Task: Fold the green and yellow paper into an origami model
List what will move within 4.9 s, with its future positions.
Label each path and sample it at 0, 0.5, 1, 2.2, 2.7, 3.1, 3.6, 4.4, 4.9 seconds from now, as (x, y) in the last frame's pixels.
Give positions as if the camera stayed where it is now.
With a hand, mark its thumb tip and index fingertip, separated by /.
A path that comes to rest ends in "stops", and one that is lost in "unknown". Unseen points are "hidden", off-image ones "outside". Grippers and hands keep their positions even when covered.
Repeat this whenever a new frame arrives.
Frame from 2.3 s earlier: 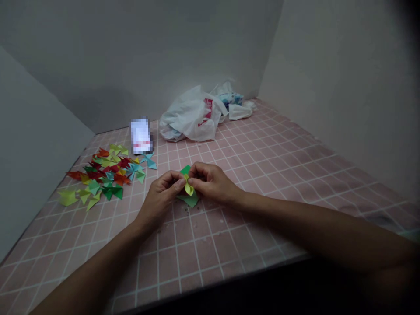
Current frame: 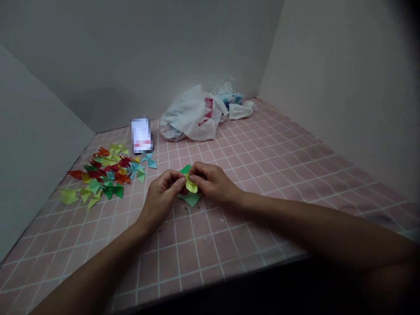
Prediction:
yellow origami paper: (191, 186) (192, 188) (178, 173) (187, 179) (188, 182) (187, 183) stops
left hand: (188, 179)/(186, 182) (189, 181)/(184, 180) (173, 171)/(167, 174) (183, 175)/(182, 173) (188, 178)/(185, 176) (187, 176)/(184, 177) (188, 178)/(184, 178) stops
right hand: (189, 178)/(192, 182) (188, 180)/(190, 184) (183, 186)/(189, 182) (191, 175)/(193, 178) (188, 176)/(192, 180) stops

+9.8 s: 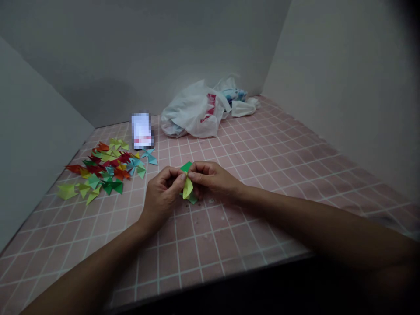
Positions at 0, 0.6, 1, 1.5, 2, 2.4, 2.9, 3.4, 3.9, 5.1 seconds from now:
yellow origami paper: (188, 187) (188, 188) (189, 187) (189, 189) (190, 188) (190, 183) (190, 185) (188, 174) (188, 169) (182, 176)
left hand: (187, 175)/(185, 180) (186, 175)/(185, 180) (188, 175)/(187, 180) (188, 174)/(187, 182) (188, 174)/(186, 180) (190, 175)/(187, 177) (190, 177)/(188, 178) (193, 180)/(181, 170) (185, 175)/(180, 167) (184, 174)/(183, 177)
right hand: (186, 174)/(189, 180) (184, 175)/(189, 181) (185, 175)/(191, 181) (187, 180)/(190, 185) (187, 180)/(193, 184) (190, 174)/(194, 179) (189, 174)/(196, 179) (194, 167)/(199, 170) (193, 169)/(199, 169) (185, 178)/(191, 181)

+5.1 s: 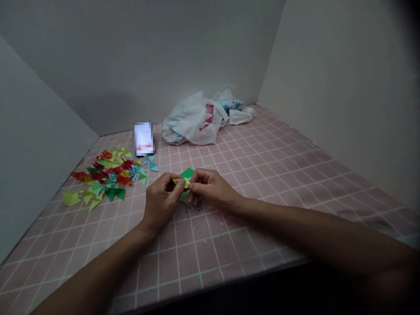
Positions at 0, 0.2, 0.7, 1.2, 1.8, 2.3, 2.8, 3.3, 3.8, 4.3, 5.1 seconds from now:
left hand: (184, 180)/(183, 183) (183, 177)/(182, 181) (184, 178)/(184, 174) (189, 183)/(185, 180) (188, 184)/(184, 182) (186, 183)/(182, 182) (184, 183)/(177, 180) (184, 182)/(184, 184) (189, 181)/(187, 186) (197, 188)/(192, 192) (188, 179)/(187, 188)
right hand: (185, 185)/(191, 187) (189, 179)/(188, 177) (187, 184)/(189, 184) (188, 184)/(190, 181) (189, 183)/(190, 180) (189, 183)/(190, 179) (192, 183)/(190, 183) (192, 182)/(191, 181) (188, 177)/(191, 178) (186, 177)/(195, 182) (189, 172)/(197, 183)

